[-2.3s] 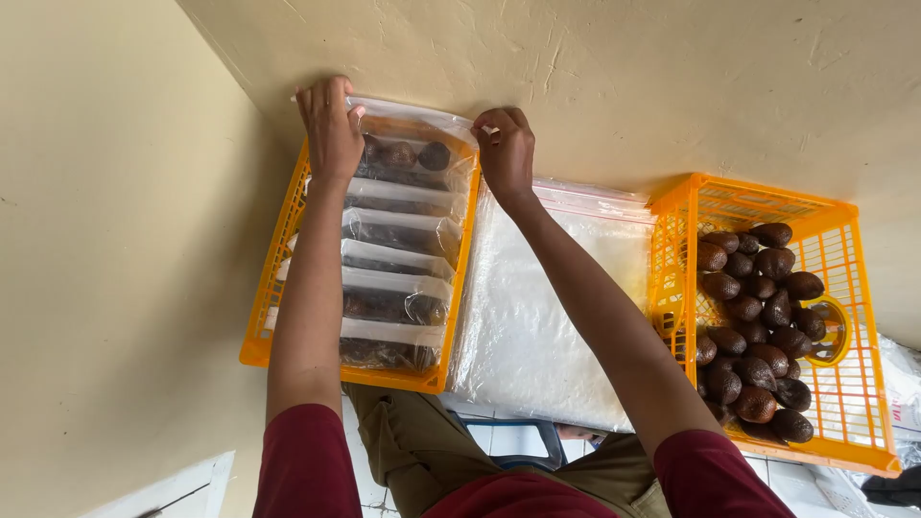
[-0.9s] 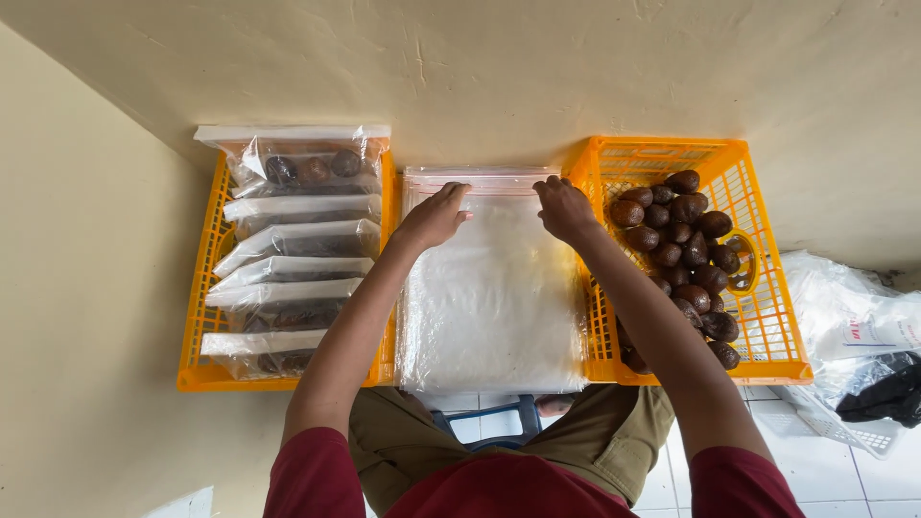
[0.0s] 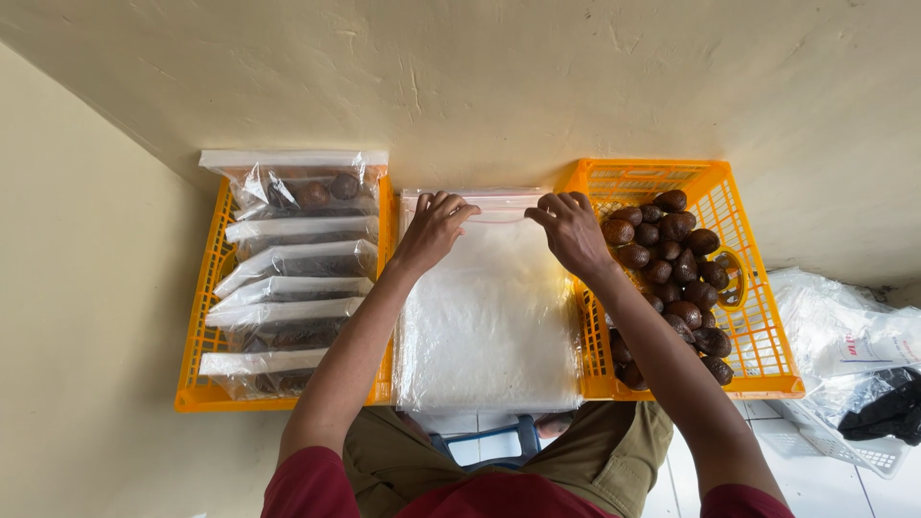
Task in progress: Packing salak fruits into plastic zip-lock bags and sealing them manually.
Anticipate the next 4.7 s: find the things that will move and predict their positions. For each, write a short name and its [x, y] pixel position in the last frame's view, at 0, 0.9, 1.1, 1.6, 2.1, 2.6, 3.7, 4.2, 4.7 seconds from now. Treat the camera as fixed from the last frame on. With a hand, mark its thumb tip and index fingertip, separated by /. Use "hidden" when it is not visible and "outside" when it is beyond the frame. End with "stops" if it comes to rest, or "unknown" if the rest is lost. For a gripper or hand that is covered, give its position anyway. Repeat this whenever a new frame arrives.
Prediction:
left hand: [460, 231]/[474, 214] [447, 247]/[432, 257] [431, 250]/[420, 255] [417, 258]/[427, 257] [421, 256]/[432, 245] [423, 250]/[425, 225] [417, 254]/[418, 221] [407, 243]/[406, 217] [426, 246]/[411, 238]
right hand: [543, 216]/[532, 217] [563, 242]/[571, 251] [565, 249]/[569, 250] [573, 240]/[561, 236] [568, 245]/[561, 232] [576, 247]/[568, 225] [583, 252]/[582, 223] [589, 245]/[580, 216] [591, 248]/[594, 241]

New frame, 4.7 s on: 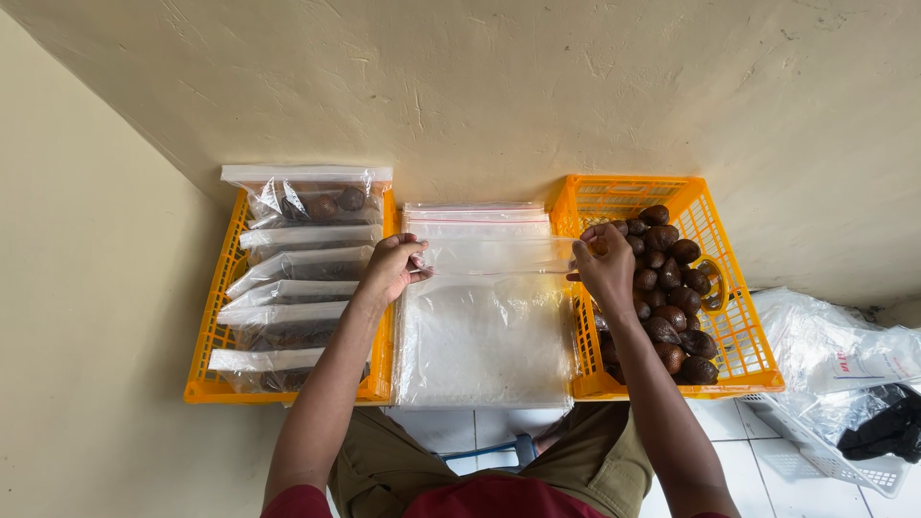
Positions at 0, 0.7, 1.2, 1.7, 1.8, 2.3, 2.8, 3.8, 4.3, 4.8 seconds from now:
empty clear zip-lock bag: [491, 288] [489, 278] [490, 276] [488, 276] [488, 274] [488, 275] [491, 270] [492, 273] [494, 272] [505, 271]
left hand: [427, 246]/[414, 239] [414, 251]/[424, 234] [417, 253]/[442, 256] [411, 250]/[427, 245] [413, 254]/[427, 244] [424, 265]/[434, 241] [409, 258]/[407, 225] [420, 237]/[409, 228] [411, 261]/[415, 251] [434, 273]/[454, 267]
right hand: [578, 244]/[581, 238] [576, 243]/[561, 234] [585, 237]/[561, 234] [573, 251]/[558, 234] [574, 252]/[559, 234] [566, 263]/[558, 226] [585, 259]/[593, 233] [574, 256]/[578, 242] [587, 250]/[586, 247] [592, 241]/[578, 227]

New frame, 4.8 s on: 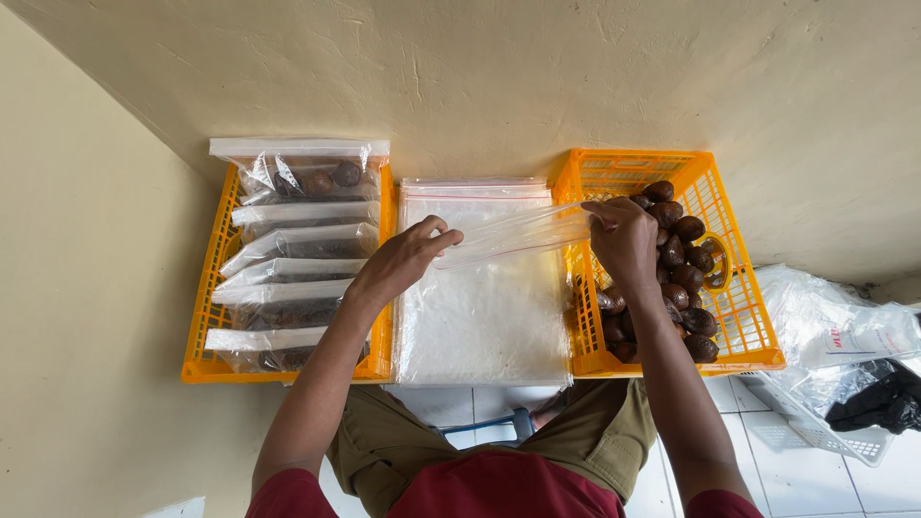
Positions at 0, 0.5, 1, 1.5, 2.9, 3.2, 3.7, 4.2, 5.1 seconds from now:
empty clear zip-lock bag: [508, 250] [499, 246] [496, 240] [498, 238] [491, 238] [499, 233] [499, 232] [500, 234] [490, 238]
left hand: [434, 253]/[456, 246] [418, 231]/[437, 235] [420, 232]/[428, 215] [435, 246]/[435, 210] [412, 206]/[404, 202] [431, 222]/[435, 196] [430, 220]/[433, 210] [435, 232]/[434, 212] [421, 242]/[421, 217]
right hand: [597, 220]/[584, 205] [598, 229]/[572, 225] [580, 237]/[569, 210] [573, 246]/[566, 211] [588, 239]/[566, 246] [585, 223]/[575, 206] [584, 228]/[568, 213] [576, 233]/[576, 204] [567, 256]/[564, 213]

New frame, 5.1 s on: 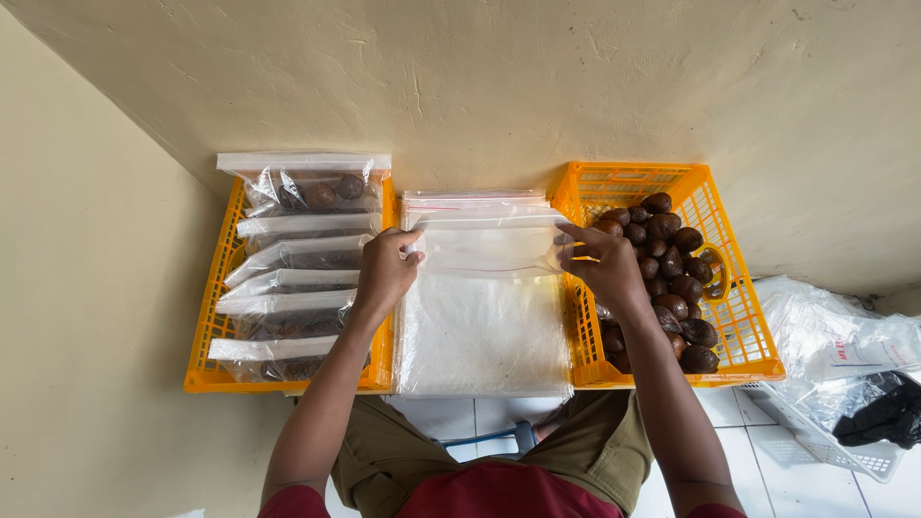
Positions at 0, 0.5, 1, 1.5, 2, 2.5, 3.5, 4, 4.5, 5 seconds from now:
empty clear zip-lock bag: [489, 250] [506, 256] [508, 250] [503, 248] [513, 250] [505, 254] [493, 256] [501, 254] [499, 259] [493, 250]
left hand: [421, 254]/[422, 230] [387, 259]/[401, 225] [436, 260]/[429, 230] [417, 237]/[418, 229] [439, 264]/[468, 252] [444, 255]/[447, 239] [436, 267]/[433, 225] [392, 261]/[408, 217] [426, 250]/[418, 230] [428, 238]/[431, 212]
right hand: [566, 267]/[562, 225] [634, 258]/[618, 219] [597, 245]/[608, 209] [594, 242]/[593, 228] [611, 231]/[586, 220] [587, 247]/[566, 235] [558, 277]/[559, 230] [608, 261]/[608, 230] [581, 256]/[593, 235] [583, 256]/[557, 243]

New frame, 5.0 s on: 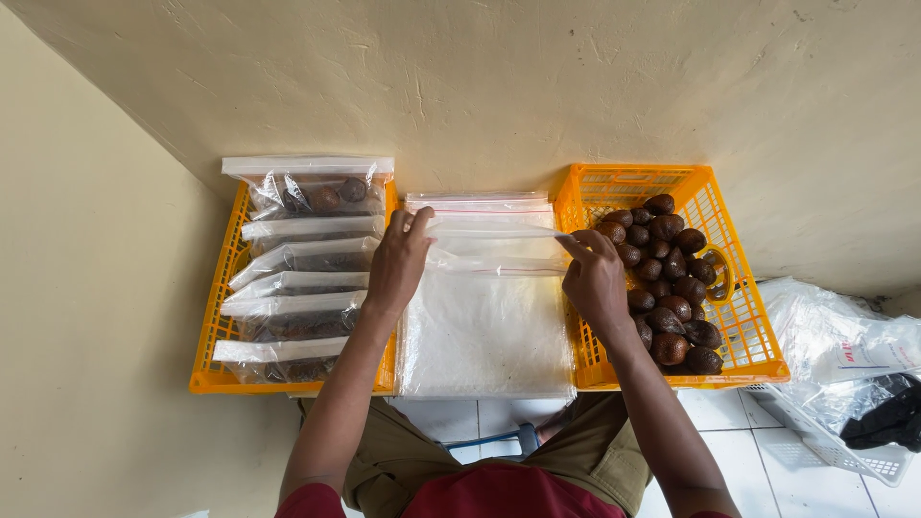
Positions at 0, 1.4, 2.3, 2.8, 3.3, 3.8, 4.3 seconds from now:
left hand: [428, 238]/[431, 213] [426, 260]/[434, 229] [424, 260]/[426, 216] [423, 252]/[426, 236] [409, 260]/[421, 236] [449, 264]/[459, 272] [429, 263]/[431, 255]
right hand: [583, 256]/[557, 244] [559, 262]/[560, 232] [566, 258]/[572, 229] [575, 244]/[573, 236] [570, 253]/[550, 261] [568, 261]/[573, 218] [557, 272]/[548, 235]

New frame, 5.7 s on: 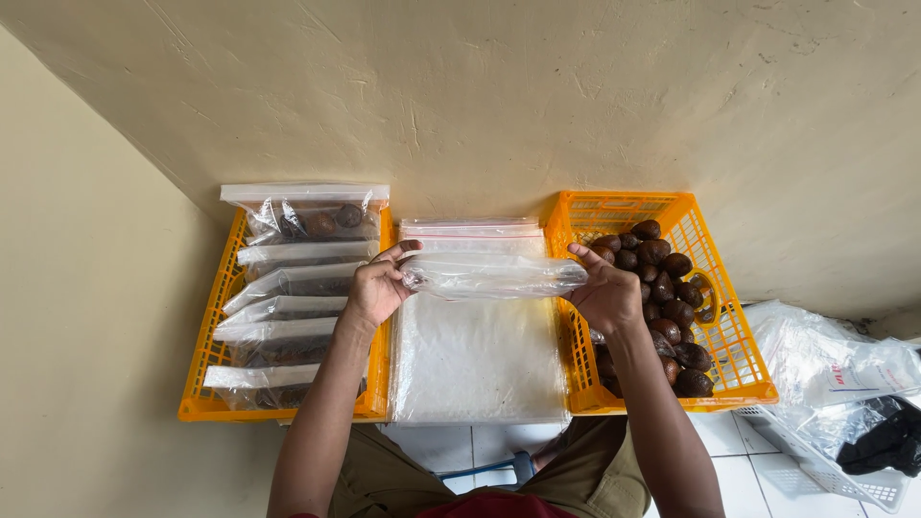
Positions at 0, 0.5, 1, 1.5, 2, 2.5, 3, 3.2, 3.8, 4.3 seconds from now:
empty clear zip-lock bag: [492, 275] [492, 279] [500, 286] [509, 289] [504, 297] [494, 290] [492, 298] [492, 300] [485, 301] [489, 292]
left hand: [398, 279]/[420, 244] [415, 280]/[412, 248] [433, 303]/[448, 269] [448, 300]/[470, 287] [446, 311]/[474, 293] [439, 298]/[444, 276] [453, 306]/[451, 288] [454, 315]/[456, 296] [445, 313]/[451, 289] [454, 269]/[457, 265]
right hand: [594, 281]/[576, 249] [551, 285]/[559, 254] [572, 264]/[570, 257] [580, 263]/[564, 274] [569, 268]/[550, 265] [550, 311]/[540, 263] [555, 305]/[536, 282] [551, 311]/[535, 287] [537, 312]/[521, 294] [626, 270]/[624, 252]

